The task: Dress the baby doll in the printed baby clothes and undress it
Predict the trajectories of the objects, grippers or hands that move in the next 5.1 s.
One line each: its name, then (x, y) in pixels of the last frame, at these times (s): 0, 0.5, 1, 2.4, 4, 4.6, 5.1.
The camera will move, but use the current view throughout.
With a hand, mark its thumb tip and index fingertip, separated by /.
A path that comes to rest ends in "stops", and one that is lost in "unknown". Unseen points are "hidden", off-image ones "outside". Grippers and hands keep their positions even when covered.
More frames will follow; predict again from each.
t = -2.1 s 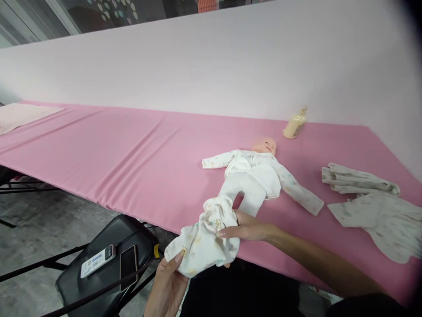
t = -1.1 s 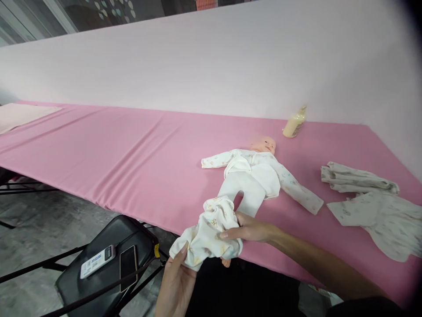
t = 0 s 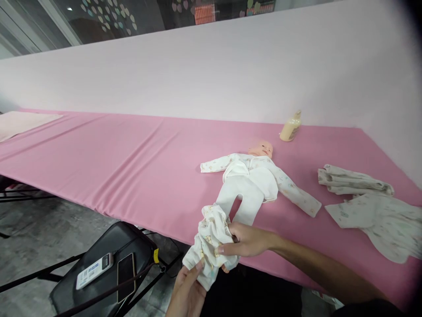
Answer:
white printed baby pants: (212, 243) (213, 234) (209, 232) (211, 250) (219, 238) stops
left hand: (202, 257)/(202, 240) (200, 241)/(205, 226) (219, 245)/(215, 225) (211, 251)/(202, 231) (228, 254)/(220, 233) (236, 254)/(231, 240) (240, 262)/(228, 242)
right hand: (220, 255)/(219, 258) (222, 251)/(219, 251) (219, 268)/(211, 231) (239, 231)/(224, 227) (238, 252)/(235, 252) (227, 271)/(213, 233) (234, 256)/(226, 250)

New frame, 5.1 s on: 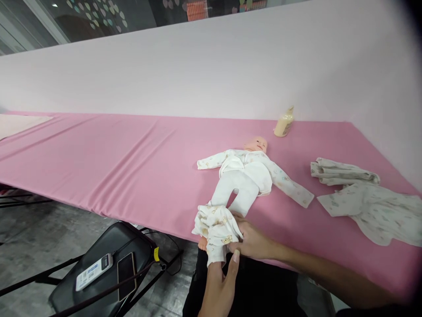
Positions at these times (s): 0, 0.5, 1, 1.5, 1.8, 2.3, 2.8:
white printed baby pants: (217, 228) (217, 224) (221, 222) (227, 220) (229, 222) (227, 225) (228, 221)
left hand: (236, 252)/(225, 235) (229, 254)/(228, 249) (227, 254)/(226, 249) (225, 256)/(229, 247) (227, 254)/(231, 242) (228, 253)/(229, 241) (227, 254)/(230, 251)
right hand: (231, 247)/(222, 242) (232, 235)/(223, 228) (240, 231)/(232, 218) (246, 224)/(251, 218) (257, 218)/(258, 222) (254, 240)/(241, 224) (260, 209)/(260, 212)

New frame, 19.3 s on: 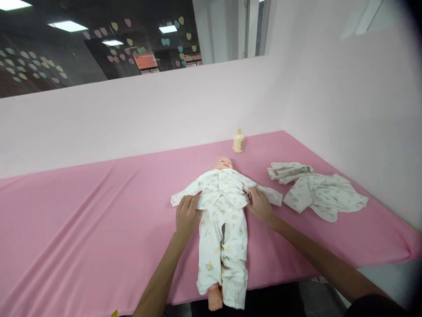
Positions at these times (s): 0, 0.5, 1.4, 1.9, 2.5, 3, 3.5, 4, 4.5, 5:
white printed baby shirt: (223, 188) (224, 190) (224, 192) (222, 200) (224, 200) (222, 199) (223, 196) (223, 198) stops
left hand: (196, 204)/(201, 197) (199, 214)/(202, 209) (220, 208)/(219, 216) (215, 184)/(217, 183) (218, 181)/(221, 183) (214, 178)/(214, 181) (215, 176)/(209, 180) (215, 176)/(210, 181) (216, 182)/(218, 174) (227, 191)/(226, 186)
right hand: (247, 198)/(247, 200) (253, 210)/(253, 212) (231, 187)/(236, 194) unknown

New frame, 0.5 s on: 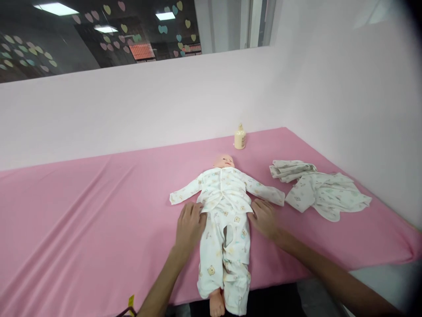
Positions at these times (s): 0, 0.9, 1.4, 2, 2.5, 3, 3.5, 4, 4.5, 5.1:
white printed baby shirt: (225, 189) (226, 192) (223, 200) (224, 199) (223, 198) (223, 196) (224, 197) (224, 200) stops
left hand: (199, 214)/(202, 209) (221, 209)/(220, 217) (216, 183)/(218, 181) (219, 180)/(222, 182) (215, 177)/(215, 180) (215, 174)/(210, 178) (215, 174)/(211, 179) (217, 180)/(219, 172) (228, 190)/(227, 185) (224, 189)/(227, 188)
right hand: (254, 210)/(254, 212) (232, 187)/(238, 193) unknown

